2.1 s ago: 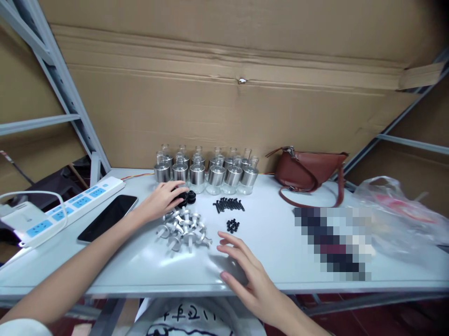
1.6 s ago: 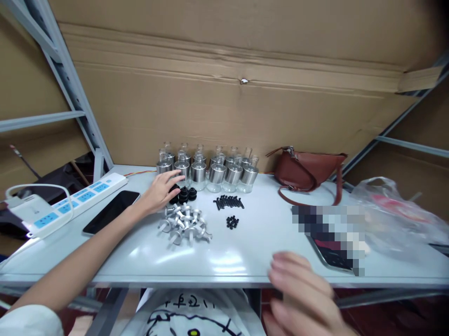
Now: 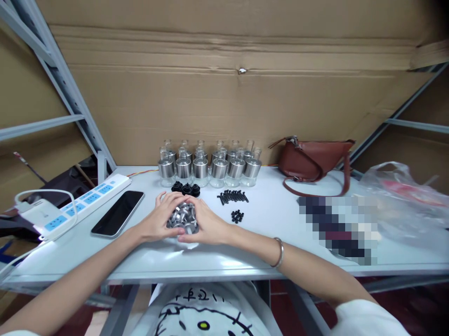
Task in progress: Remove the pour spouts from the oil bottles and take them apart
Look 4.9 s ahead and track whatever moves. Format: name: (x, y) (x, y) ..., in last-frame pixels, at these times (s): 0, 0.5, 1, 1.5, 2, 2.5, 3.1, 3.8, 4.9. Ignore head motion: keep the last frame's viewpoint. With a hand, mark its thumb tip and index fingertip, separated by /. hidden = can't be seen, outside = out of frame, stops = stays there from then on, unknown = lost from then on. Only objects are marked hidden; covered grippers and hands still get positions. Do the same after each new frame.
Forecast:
silver pour spout: hidden (210, 229) (212, 227) (226, 227) (223, 229) (218, 223) stops
small black spout tip: hidden hidden hidden hidden hidden hidden hidden (237, 211) (224, 211)
left hand: (185, 230)/(188, 200) (220, 306)/(224, 305) (235, 274)/(233, 272) (225, 229)/(234, 250) (225, 226)/(227, 256) (228, 230)/(225, 257) (230, 232)/(223, 253) (229, 233)/(224, 254) (228, 231)/(222, 251)
right hand: (178, 243)/(179, 199) (211, 203)/(210, 204) (212, 224)/(212, 225) (230, 222)/(226, 221) (220, 224)/(217, 224) (222, 213)/(228, 222) (238, 207)/(240, 209) (239, 211)/(237, 212) (227, 216)/(223, 209)

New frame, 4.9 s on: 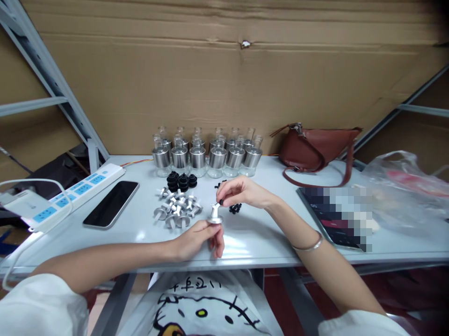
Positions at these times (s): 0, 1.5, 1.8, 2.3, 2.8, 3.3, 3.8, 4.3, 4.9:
silver pour spout: (215, 216) (216, 220) (216, 222) (218, 217) (228, 189) (231, 187) (230, 174) (218, 191) (216, 192)
black ribbed stopper: hidden hidden hidden hidden hidden hidden (196, 177) (204, 193) (207, 192)
left hand: (224, 223)/(217, 242) (225, 228)/(213, 245) (226, 231)/(216, 249) (224, 224)/(211, 246) (197, 182)/(193, 188) (181, 169)/(182, 174) (187, 169)/(188, 173) (189, 187)/(196, 190) (200, 195)/(201, 189)
right hand: (224, 208)/(220, 200) (224, 209)/(213, 214) (224, 210)/(215, 215) (213, 211)/(223, 213) (222, 179)/(233, 197) (231, 170)/(240, 188) (238, 164)/(238, 184) (221, 179)/(229, 196) (217, 192)/(222, 199)

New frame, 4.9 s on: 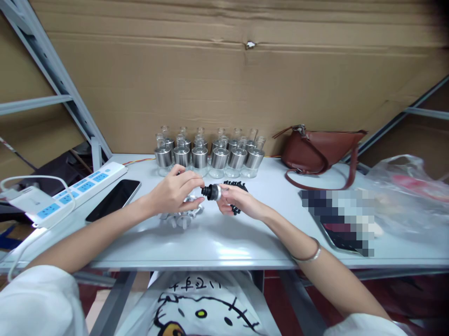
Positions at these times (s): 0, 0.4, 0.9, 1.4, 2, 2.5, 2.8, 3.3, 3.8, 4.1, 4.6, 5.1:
silver pour spout: (217, 192) (213, 193) (211, 201) (211, 199) (213, 194) (212, 198) (211, 201) (209, 205) (208, 211) (208, 211) (209, 207) (211, 207)
black ribbed stopper: (208, 192) (205, 191) (205, 201) (204, 198) (210, 197) (210, 201) (210, 204) (208, 210) (208, 216) (208, 217) (209, 212) (211, 213)
left hand: (202, 195)/(203, 190) (204, 193)/(203, 188) (205, 202)/(206, 203) (206, 202)/(206, 199) (205, 194)/(203, 188) (207, 198)/(211, 196) (209, 205)/(208, 201) (207, 217)/(210, 207) (205, 224)/(202, 214) (205, 224)/(201, 214) (207, 220)/(208, 212) (207, 223)/(212, 209)
right hand: (219, 193)/(223, 200) (215, 197)/(221, 206) (212, 204)/(219, 212) (211, 202)/(213, 207) (212, 200)/(211, 195) (211, 204)/(211, 194) (212, 211)/(208, 198) (211, 217)/(203, 206) (212, 224)/(201, 215) (213, 223)/(202, 217) (214, 220)/(203, 211) (215, 222)/(208, 207)

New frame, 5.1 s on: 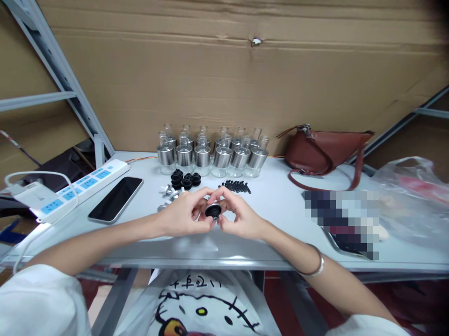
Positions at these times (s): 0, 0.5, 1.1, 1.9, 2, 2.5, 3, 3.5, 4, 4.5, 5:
silver pour spout: (213, 205) (220, 194) (226, 227) (220, 224) (220, 224) (220, 223) (220, 223) (219, 222) (219, 220) stops
black ribbed stopper: (213, 212) (218, 204) (222, 236) (217, 232) (217, 232) (217, 231) (217, 231) (217, 230) (217, 229) stops
small black spout tip: hidden (218, 181) (224, 213) (222, 211) (221, 211) (220, 210) (221, 208) (220, 209) (218, 207) stops
left hand: (209, 222)/(214, 208) (213, 209)/(215, 194) (221, 245)/(231, 234) (222, 240)/(225, 230) (222, 240)/(225, 229) (222, 239)/(225, 228) (223, 240)/(226, 228) (222, 239)/(218, 214) (223, 238)/(215, 198) (222, 236)/(215, 200) (222, 235)/(215, 203)
right hand: (217, 221)/(211, 206) (215, 211)/(225, 198) (254, 172)/(253, 175) (224, 195)/(218, 187) (223, 195)/(218, 188) (219, 206)/(217, 196) (220, 201)/(219, 199) (221, 197)/(220, 199) (220, 201)/(216, 199) (222, 198)/(220, 196) (220, 205)/(219, 203)

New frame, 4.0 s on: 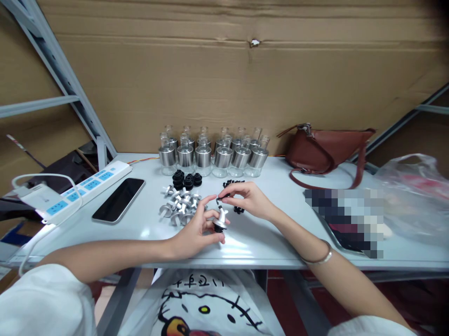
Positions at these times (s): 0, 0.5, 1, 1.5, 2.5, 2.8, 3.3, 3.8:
left hand: (225, 237)/(216, 198) (224, 235)/(217, 200) (224, 234)/(216, 202) (224, 233)/(216, 202) (222, 229)/(217, 201) (222, 230)/(217, 202) (221, 227)/(216, 200) (223, 231)/(220, 203)
right hand: (221, 201)/(218, 199) (223, 197)/(221, 196) (222, 204)/(221, 202) (222, 199)/(223, 200) (222, 200)/(227, 204) (224, 202)/(227, 203) (226, 215)/(226, 206) (232, 217)/(232, 208)

